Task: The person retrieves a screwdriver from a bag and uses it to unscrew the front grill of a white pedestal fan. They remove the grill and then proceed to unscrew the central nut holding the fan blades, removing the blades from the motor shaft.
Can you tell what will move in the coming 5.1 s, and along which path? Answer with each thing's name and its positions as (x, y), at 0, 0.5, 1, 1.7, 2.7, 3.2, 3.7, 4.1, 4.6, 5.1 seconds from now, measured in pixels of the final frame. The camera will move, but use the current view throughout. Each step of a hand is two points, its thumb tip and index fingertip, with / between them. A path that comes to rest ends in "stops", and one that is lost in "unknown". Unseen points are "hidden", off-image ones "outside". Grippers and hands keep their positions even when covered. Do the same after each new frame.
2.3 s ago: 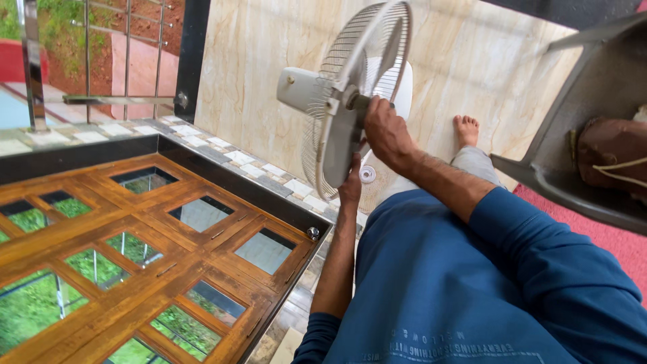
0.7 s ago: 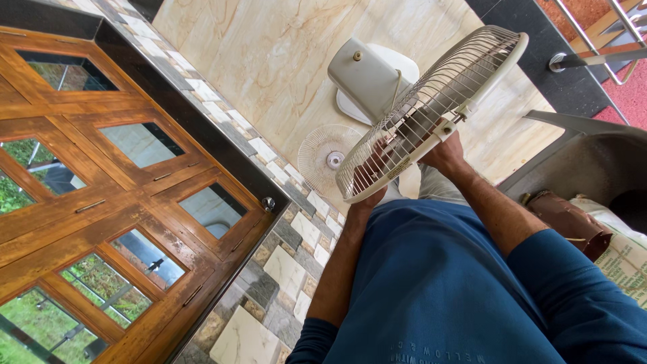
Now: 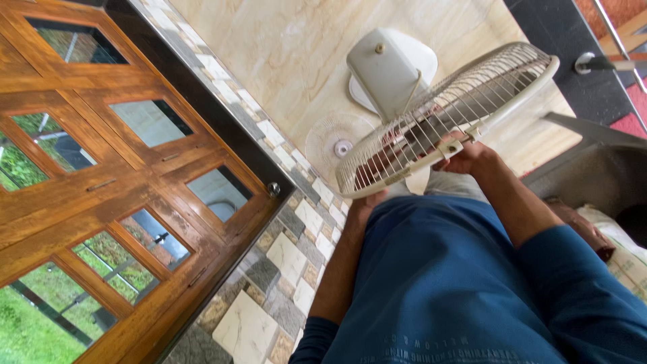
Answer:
white pedestal fan: (425, 113) (407, 110) (393, 105) (396, 97) (398, 97) (400, 96) (401, 98) (402, 94) stops
round white blade nut: (445, 148) (424, 141) (414, 134) (416, 128) (415, 130) (418, 128) (419, 130) (414, 131) (416, 133) (420, 140)
left hand: (387, 176)/(382, 165) (381, 168)/(382, 158) (376, 164)/(377, 155) (380, 157)/(379, 163) (381, 158)/(381, 156) (383, 159)/(383, 151) (384, 158)/(383, 156) (381, 157)/(382, 153) (381, 155)/(381, 153) (379, 151)/(379, 150)
right hand: (438, 136)/(429, 150) (434, 136)/(431, 131) (438, 121)/(421, 122) (432, 118)/(398, 134) (427, 119)/(409, 130) (432, 118)/(416, 122) (432, 117)/(418, 121) (429, 120)/(414, 119) (433, 119)/(420, 118) (428, 123)/(416, 122)

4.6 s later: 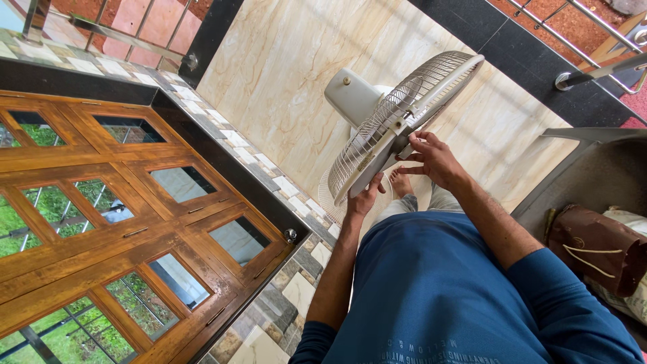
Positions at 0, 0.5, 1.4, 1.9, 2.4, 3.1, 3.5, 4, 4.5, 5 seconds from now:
left hand: (381, 173)/(382, 173) (377, 169)/(378, 169) (375, 167)/(376, 164) (373, 173)/(370, 166) (370, 186)/(364, 179) (368, 185)/(364, 174) (369, 183)/(367, 176) (367, 182)/(364, 172) (367, 183)/(366, 174) (378, 179)/(372, 171)
right hand: (417, 133)/(409, 136) (416, 137)/(406, 139) (397, 143)/(406, 135) (402, 145)/(404, 138) (405, 148)/(412, 129) (411, 150)/(406, 135) (416, 142)/(396, 130) (415, 141)/(402, 133) (415, 144)/(405, 131) (407, 141)/(396, 121)

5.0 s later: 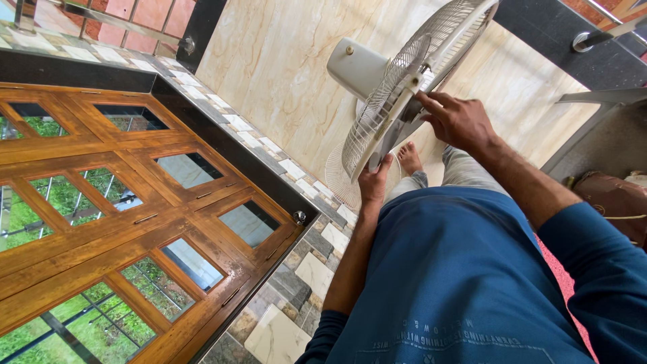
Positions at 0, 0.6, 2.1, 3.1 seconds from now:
white pedestal fan: (404, 83) (387, 86) (437, 35) (437, 35)
round white blade nut: (425, 114) (502, 149) hidden (376, 170)
left hand: (389, 156)/(382, 148) (397, 152)/(387, 142) (447, 249)/(442, 242) (458, 159)/(457, 152)
right hand: (424, 117)/(415, 95) (480, 153)/(485, 139) (421, 172)/(421, 160) (478, 120)/(472, 120)

